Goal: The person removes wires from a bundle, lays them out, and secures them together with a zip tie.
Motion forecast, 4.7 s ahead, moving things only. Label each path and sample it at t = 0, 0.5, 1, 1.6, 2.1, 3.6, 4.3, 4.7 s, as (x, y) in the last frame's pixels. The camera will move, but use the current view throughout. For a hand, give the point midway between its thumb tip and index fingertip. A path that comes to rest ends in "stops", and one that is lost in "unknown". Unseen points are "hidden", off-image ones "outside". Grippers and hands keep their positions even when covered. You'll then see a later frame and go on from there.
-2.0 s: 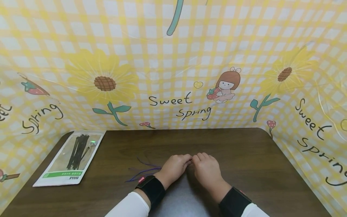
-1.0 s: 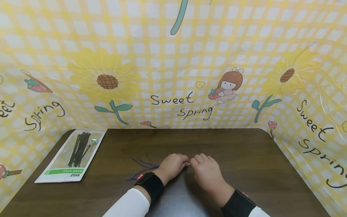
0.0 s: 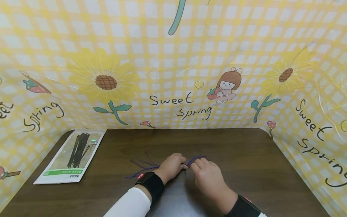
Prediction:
black zip tie: (187, 166) (187, 166) (188, 168) (189, 175) (189, 177) (184, 170) (186, 173) (186, 175)
left hand: (180, 167) (180, 167) (180, 168) (178, 169) (178, 169) (167, 169) (165, 168) (164, 169)
right hand: (191, 167) (191, 168) (191, 175) (192, 186) (191, 193) (178, 190) (182, 173) (182, 168)

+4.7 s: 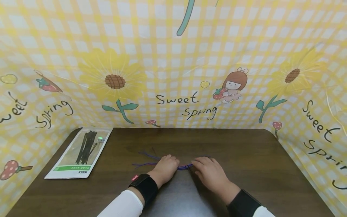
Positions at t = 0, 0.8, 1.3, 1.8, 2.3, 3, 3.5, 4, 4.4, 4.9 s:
bundle of blue and red wires: (178, 167) (180, 166) (180, 166) (181, 165) (182, 164) (182, 163) (184, 163) stops
black zip tie: (191, 174) (192, 180) (193, 180) (195, 180) (195, 178) (195, 178) stops
left hand: (169, 167) (172, 165) (172, 165) (177, 167) (186, 166) (181, 167) (176, 164) (171, 163) stops
right hand: (187, 167) (185, 167) (187, 165) (189, 164) (191, 163) (191, 162) (195, 161) (196, 161) stops

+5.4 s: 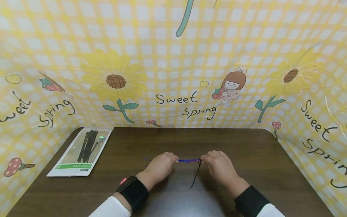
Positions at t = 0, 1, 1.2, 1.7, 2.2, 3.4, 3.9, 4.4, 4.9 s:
bundle of blue and red wires: (184, 161) (183, 160) (183, 161) (184, 160) (184, 159) (186, 158) (187, 155) (191, 156) (185, 156)
black zip tie: (196, 173) (197, 172) (197, 173) (199, 171) (200, 171) (202, 169) (202, 169) (200, 168) (203, 159)
left hand: (172, 161) (163, 162) (162, 161) (160, 160) (157, 159) (150, 160) (139, 143) (192, 150) (199, 160)
right hand: (197, 160) (200, 159) (201, 159) (202, 159) (204, 158) (206, 159) (207, 158) (204, 157) (200, 158)

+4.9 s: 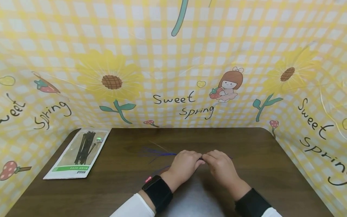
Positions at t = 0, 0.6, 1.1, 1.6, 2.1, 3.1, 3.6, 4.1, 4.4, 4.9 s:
black zip tie: (201, 159) (193, 166) (184, 163) (180, 162) (177, 162) (177, 165) stops
left hand: (197, 160) (189, 158) (179, 159) (175, 158) (172, 159) (171, 159) (171, 158) (173, 159) (174, 162) (174, 165)
right hand: (198, 158) (197, 156) (200, 154) (200, 153) (198, 153) (193, 150) (176, 167) stops

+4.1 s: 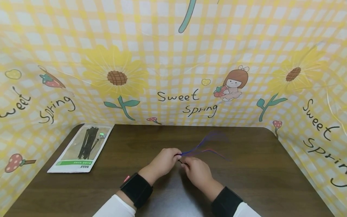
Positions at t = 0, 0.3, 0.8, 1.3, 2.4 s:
bundle of blue and red wires: (185, 153) (186, 156) (184, 157) (184, 158) (182, 159)
black zip tie: (181, 162) (182, 163) (181, 163) (182, 165) (178, 169)
right hand: (177, 165) (178, 163) (179, 164) (179, 167) (176, 179)

